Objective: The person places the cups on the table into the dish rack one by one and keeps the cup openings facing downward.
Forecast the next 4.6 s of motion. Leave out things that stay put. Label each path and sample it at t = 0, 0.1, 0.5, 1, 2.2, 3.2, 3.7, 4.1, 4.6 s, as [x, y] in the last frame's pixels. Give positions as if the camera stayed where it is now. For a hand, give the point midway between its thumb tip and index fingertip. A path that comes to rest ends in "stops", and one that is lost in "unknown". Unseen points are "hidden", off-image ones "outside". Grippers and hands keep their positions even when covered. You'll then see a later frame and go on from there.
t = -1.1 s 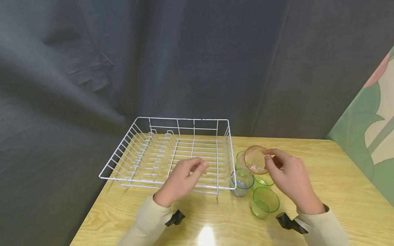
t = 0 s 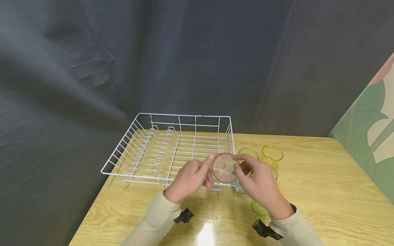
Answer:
pink translucent cup: [224, 168] [224, 168] [223, 167] [223, 166] [221, 167] [221, 170] [218, 171] [213, 167] [196, 138]
left hand: [217, 170] [217, 170] [218, 170] [220, 173] [220, 167] [222, 168] [224, 168] [220, 162] [200, 134]
right hand: [238, 162] [237, 161] [240, 157] [236, 159] [231, 165] [227, 170] [224, 172] [225, 169] [225, 173]

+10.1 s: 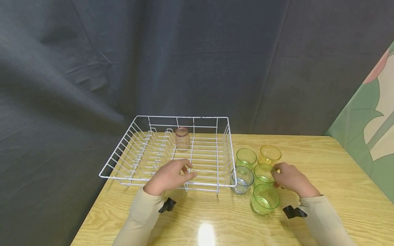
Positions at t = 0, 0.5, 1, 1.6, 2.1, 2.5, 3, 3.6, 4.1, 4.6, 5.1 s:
green translucent cup: [263, 176] [266, 174] [267, 168] [261, 161] [253, 158] [241, 164] [229, 168] [225, 170] stops
left hand: [199, 172] [200, 168] [199, 163] [196, 167] [204, 165] [213, 166] [216, 169] [218, 171] [220, 172] [217, 176] [215, 173]
right hand: [277, 171] [280, 169] [281, 163] [273, 155] [266, 152] [251, 157] [242, 161] [237, 164] [239, 160] [235, 161] [233, 164]

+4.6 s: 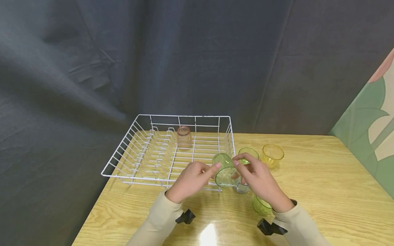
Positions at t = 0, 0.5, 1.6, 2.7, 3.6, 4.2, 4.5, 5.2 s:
left hand: [219, 175] [217, 173] [224, 170] [226, 168] [226, 168] [228, 169] [228, 169] [225, 167]
right hand: [237, 161] [235, 163] [233, 164] [231, 168] [230, 169] [230, 173] stops

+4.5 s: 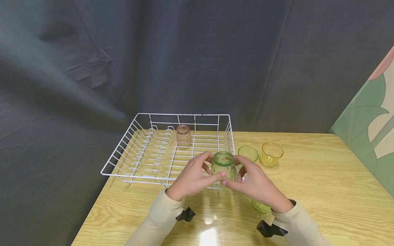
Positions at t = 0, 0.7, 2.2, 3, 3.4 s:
green translucent cup: [223, 169] [218, 168] [179, 145] stops
left hand: [227, 167] [224, 166] [183, 144] [184, 147] [183, 142]
right hand: [229, 172] [228, 171] [232, 170] [233, 170] [244, 162]

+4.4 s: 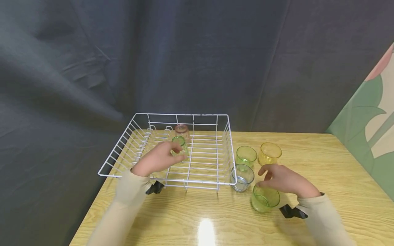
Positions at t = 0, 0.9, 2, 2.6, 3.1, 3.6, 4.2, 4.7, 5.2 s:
green translucent cup: [265, 197] [266, 195] [265, 186] [266, 179] [265, 168] [260, 157] [232, 168] [222, 171] [220, 170]
left hand: [188, 154] [194, 169] [196, 173] [197, 171] [197, 168] [200, 163] [212, 164] [214, 170] [214, 168]
right hand: [262, 181] [272, 188] [274, 181] [277, 174] [277, 164] [271, 153] [243, 161] [234, 165] [232, 163]

